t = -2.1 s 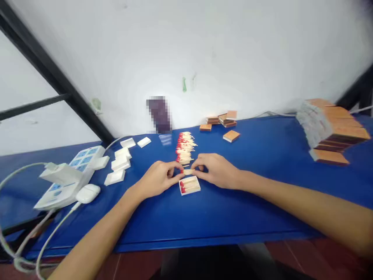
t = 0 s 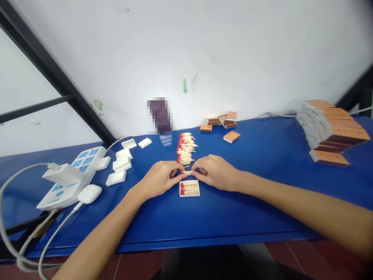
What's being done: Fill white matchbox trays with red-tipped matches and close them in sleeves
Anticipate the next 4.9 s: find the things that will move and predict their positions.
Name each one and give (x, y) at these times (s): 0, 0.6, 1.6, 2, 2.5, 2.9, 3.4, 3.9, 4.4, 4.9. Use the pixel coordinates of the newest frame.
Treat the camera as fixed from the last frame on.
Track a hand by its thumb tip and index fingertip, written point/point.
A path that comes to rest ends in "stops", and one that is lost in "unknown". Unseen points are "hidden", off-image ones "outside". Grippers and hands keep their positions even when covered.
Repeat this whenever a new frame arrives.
small bunch of red-tipped matches: (188, 173) (189, 171) (187, 170) (189, 179) (188, 185) (189, 186) (188, 187) (186, 187) (190, 185) (190, 186)
single red-tipped match: hidden hidden (219, 233) (219, 233) (219, 233) (211, 226) (205, 199) hidden hidden hidden
left hand: (186, 175)/(183, 175) (186, 173)/(182, 173) (186, 173)/(183, 174) (188, 184)/(181, 189) (187, 191)/(181, 193) (181, 192)/(185, 189) (176, 192)/(172, 191) (175, 188)/(174, 192) (183, 182)/(177, 185) (186, 187)/(175, 188)
right hand: (193, 173)/(195, 176) (193, 173)/(196, 175) (193, 170)/(196, 174) (198, 183)/(202, 186) (204, 204)/(209, 199) (220, 224)/(222, 227) (210, 197)/(213, 200) (195, 190)/(193, 190) (198, 192)/(189, 182) (196, 193)/(189, 187)

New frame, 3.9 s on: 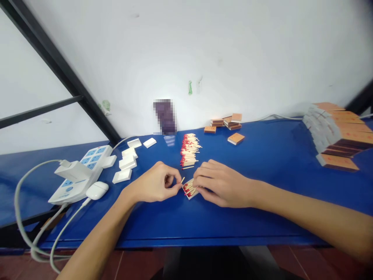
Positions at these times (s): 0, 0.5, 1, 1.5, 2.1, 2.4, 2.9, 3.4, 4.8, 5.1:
white matchbox tray with matches: (192, 188) (194, 187) (194, 187) (193, 186) (196, 183) (199, 182) (197, 188) stops
left hand: (179, 187)/(178, 191) (188, 182)/(181, 185) (190, 187)/(179, 187) (187, 184)/(179, 187) (190, 187)/(186, 178) (184, 169)/(181, 173) (181, 171)/(182, 170) (182, 169)/(186, 165) (176, 170)/(183, 163) (177, 172)/(183, 166)
right hand: (199, 190)/(198, 190) (202, 193)/(193, 182) (201, 194)/(193, 187) (200, 195)/(196, 189) (201, 190)/(198, 180) (204, 190)/(200, 180) (205, 197)/(195, 184) (203, 169)/(192, 165) (201, 172)/(190, 166) (201, 172)/(191, 167)

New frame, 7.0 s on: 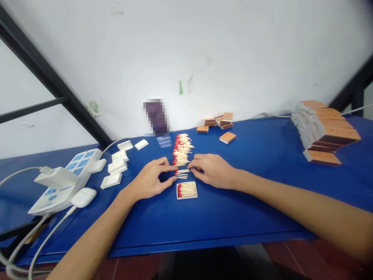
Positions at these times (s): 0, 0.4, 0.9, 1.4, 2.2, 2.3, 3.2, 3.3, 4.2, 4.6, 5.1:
orange matchbox sleeve: (227, 138) (227, 138) (227, 138) (227, 138) (227, 138) (227, 138) (227, 138) (227, 138) (227, 138) (221, 148) (211, 163)
small bunch of red-tipped matches: (182, 174) (185, 173) (185, 173) (185, 171) (181, 174) (181, 173) (180, 186) (179, 187) hidden hidden hidden
left hand: (176, 177)/(180, 169) (179, 175)/(179, 173) (180, 173)/(179, 175) (181, 173)/(180, 174) (182, 174)/(180, 177) (182, 173)/(180, 177) (176, 186)/(177, 181) (176, 187)/(177, 182) (186, 201)/(179, 189) (183, 197)/(178, 183) (183, 197)/(173, 186)
right hand: (193, 170)/(189, 171) (190, 172)/(187, 175) (187, 174)/(187, 175) (190, 172)/(188, 174) (188, 173)/(192, 175) (188, 173)/(192, 175) (190, 188)/(196, 189) (190, 186)/(195, 187) (191, 187)/(191, 186) (225, 145)/(214, 142) (207, 178)/(196, 172)

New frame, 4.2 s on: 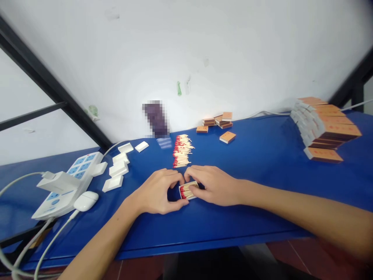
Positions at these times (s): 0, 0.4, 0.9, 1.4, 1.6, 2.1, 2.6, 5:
white matchbox tray with matches: (189, 191) (186, 185) (187, 185) (184, 183) (182, 183) (185, 186) (185, 192) hidden
orange matchbox sleeve: (227, 138) (221, 148) (212, 163) (201, 181) (198, 177) (200, 178) (193, 190) hidden
left hand: (187, 202)/(180, 190) (184, 198)/(179, 184) (184, 198)/(174, 187) (183, 192)/(172, 185) (182, 194)/(173, 187) (187, 199)/(174, 192) (191, 206)/(181, 189) (131, 140)/(135, 137)
right hand: (192, 188)/(192, 187) (225, 145)/(214, 142) (208, 178)/(196, 173) (208, 187)/(197, 180) (203, 188)/(192, 178) (204, 188)/(193, 180) (200, 201)/(189, 191) unknown

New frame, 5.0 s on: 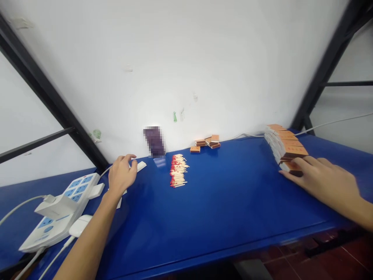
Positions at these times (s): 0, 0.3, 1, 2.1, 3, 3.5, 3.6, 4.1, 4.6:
empty white matchbox tray: (141, 166) (144, 164) (183, 191) (189, 212) stops
orange matchbox sleeve: (195, 149) (195, 149) (194, 150) (202, 160) stops
left hand: (134, 161)/(136, 158) (145, 168)/(144, 162) (180, 196)/(188, 184) (168, 179)/(166, 184) (171, 182)/(166, 187) (172, 184)/(165, 188) stops

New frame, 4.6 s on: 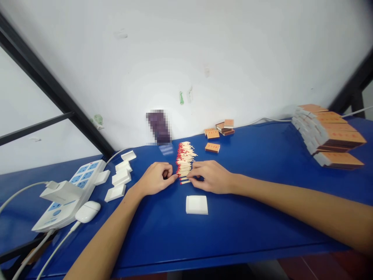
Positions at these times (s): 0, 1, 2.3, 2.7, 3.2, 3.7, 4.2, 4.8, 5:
right hand: (192, 180)/(190, 183) (190, 179)/(188, 181) (191, 177)/(190, 179) (191, 177)/(188, 177) (191, 178)/(189, 180) (191, 178)/(186, 178) (191, 178)/(187, 177) (191, 178)/(186, 177) (191, 178)/(184, 175)

